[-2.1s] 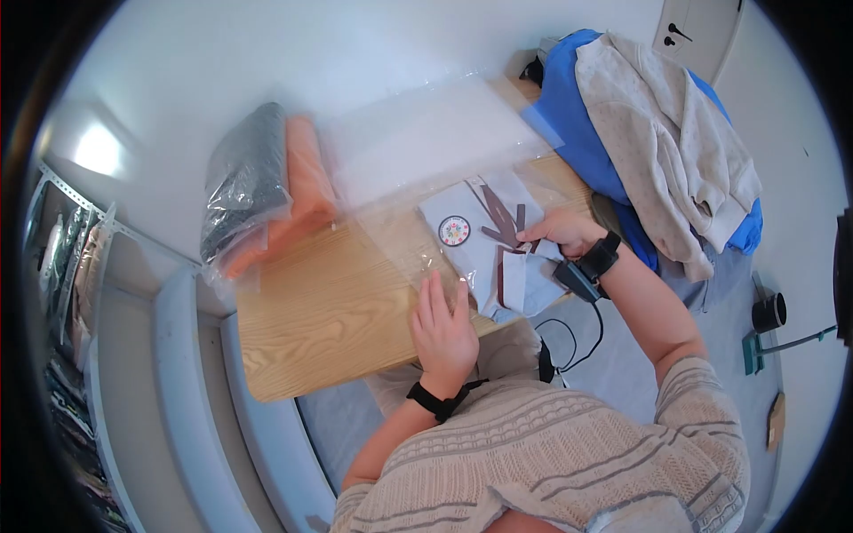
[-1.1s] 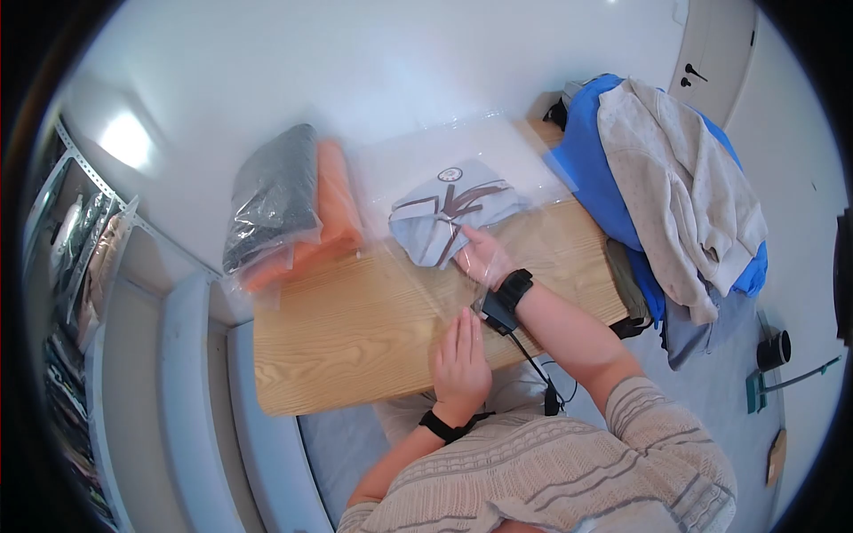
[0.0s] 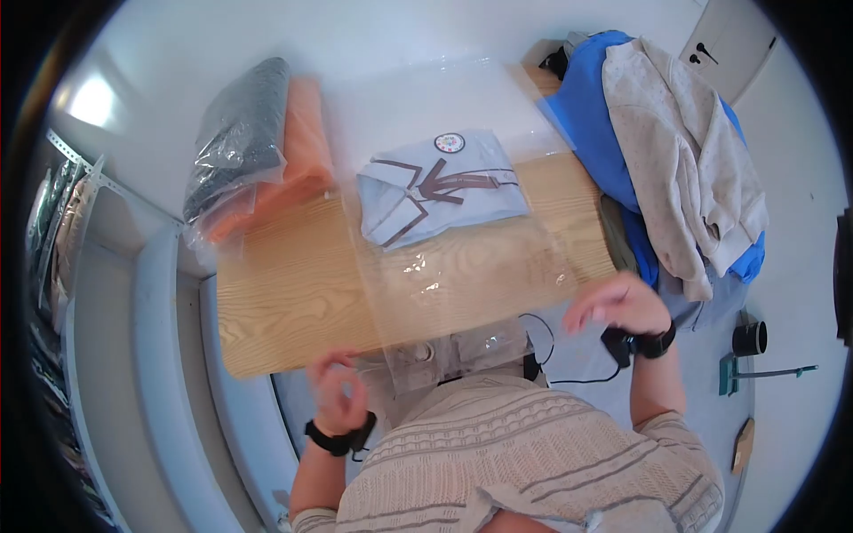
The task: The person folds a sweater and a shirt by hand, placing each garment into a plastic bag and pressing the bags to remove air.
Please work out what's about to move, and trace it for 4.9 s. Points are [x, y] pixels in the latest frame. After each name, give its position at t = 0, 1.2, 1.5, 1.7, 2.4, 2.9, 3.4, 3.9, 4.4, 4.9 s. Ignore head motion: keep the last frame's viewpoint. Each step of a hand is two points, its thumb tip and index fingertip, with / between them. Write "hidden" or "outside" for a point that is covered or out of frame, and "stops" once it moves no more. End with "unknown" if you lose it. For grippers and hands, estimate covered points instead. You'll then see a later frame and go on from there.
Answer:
folded light blue shirt with brown trim and badge: [441, 188] [460, 233] [461, 233] [461, 233] [461, 233] [465, 235] [462, 241] stops
clear plastic bag: [453, 253] [464, 283] [463, 265] [460, 232] [461, 231] [464, 234] [466, 238] [464, 240] [462, 237] [453, 232]
left hand: [364, 381]/[366, 360] [379, 338]/[389, 317] [367, 307]/[373, 307] [365, 281]/[371, 303] [365, 282]/[363, 297] [362, 285]/[359, 303] [358, 286]/[354, 306] [362, 290]/[360, 309] [384, 274]/[373, 251] [435, 262]/[441, 218]
right hand: [583, 326]/[558, 317] [557, 298]/[549, 287] [557, 276]/[551, 275] [556, 259]/[555, 273] [565, 250]/[563, 260] [575, 263]/[570, 263] [579, 266]/[573, 273] [567, 262]/[571, 257] [471, 263]/[465, 228] [488, 263]/[466, 229]

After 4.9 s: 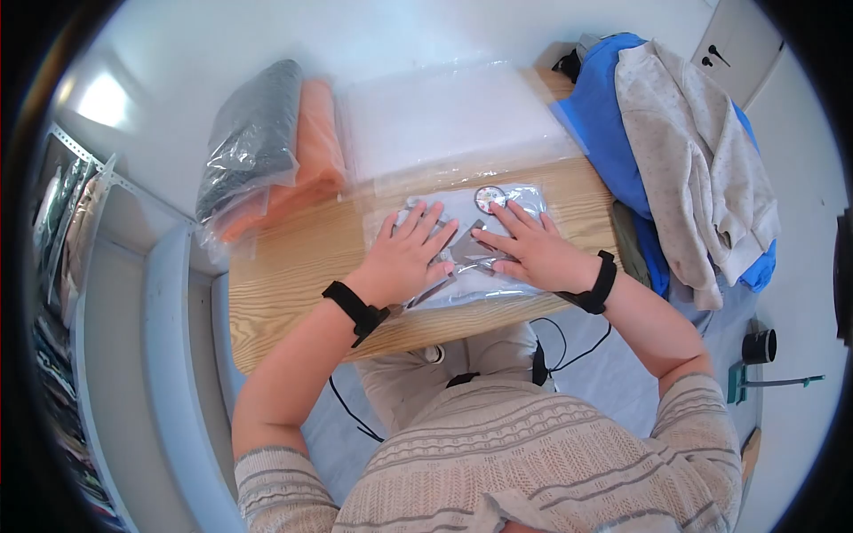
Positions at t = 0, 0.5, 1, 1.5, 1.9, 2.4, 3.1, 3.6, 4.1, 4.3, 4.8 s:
clear plastic bag: [465, 237] [464, 239] [465, 241] [475, 237] [475, 243] [473, 259] [474, 276] [485, 291] [477, 261] [476, 249] [466, 242]
right hand: [500, 269]/[478, 235] [497, 264]/[478, 237] [495, 266]/[478, 239] [522, 257]/[505, 216] [578, 248]/[597, 212] [543, 271]/[526, 242] [520, 304]/[494, 267] [595, 322]/[572, 295] [575, 286]/[571, 287] [573, 264]/[569, 278] [543, 270]/[546, 243]

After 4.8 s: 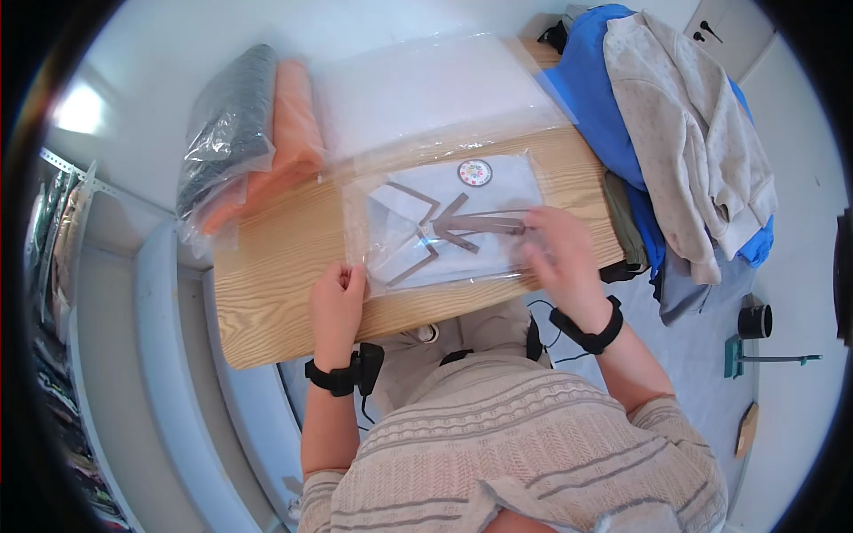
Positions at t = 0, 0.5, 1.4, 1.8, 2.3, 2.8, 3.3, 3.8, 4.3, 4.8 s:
folded light blue shirt with brown trim and badge: [457, 223] [457, 223] [457, 223] [457, 223] [457, 223] [464, 228] [451, 262] [461, 217] [459, 239] [253, 107]
clear plastic bag: [452, 217] [448, 216] [451, 214] [453, 215] [448, 213] [462, 228] [445, 264] [456, 219] [453, 240] [243, 111]
left hand: [359, 267]/[353, 274] [437, 261]/[442, 210] [416, 237]/[439, 197] [416, 236]/[438, 198] [385, 294]/[399, 243] [372, 284]/[384, 260] [363, 346]/[342, 285] [346, 231]/[350, 238] [378, 262]/[384, 253] [177, 178]/[180, 158]
right hand: [534, 244]/[535, 215] [475, 255]/[468, 213] [481, 235]/[468, 198] [480, 233]/[466, 198] [483, 234]/[467, 193] [579, 244]/[548, 204] [539, 245]/[530, 232] [569, 199]/[566, 201] [548, 253]/[552, 205] [566, 232]/[565, 202]

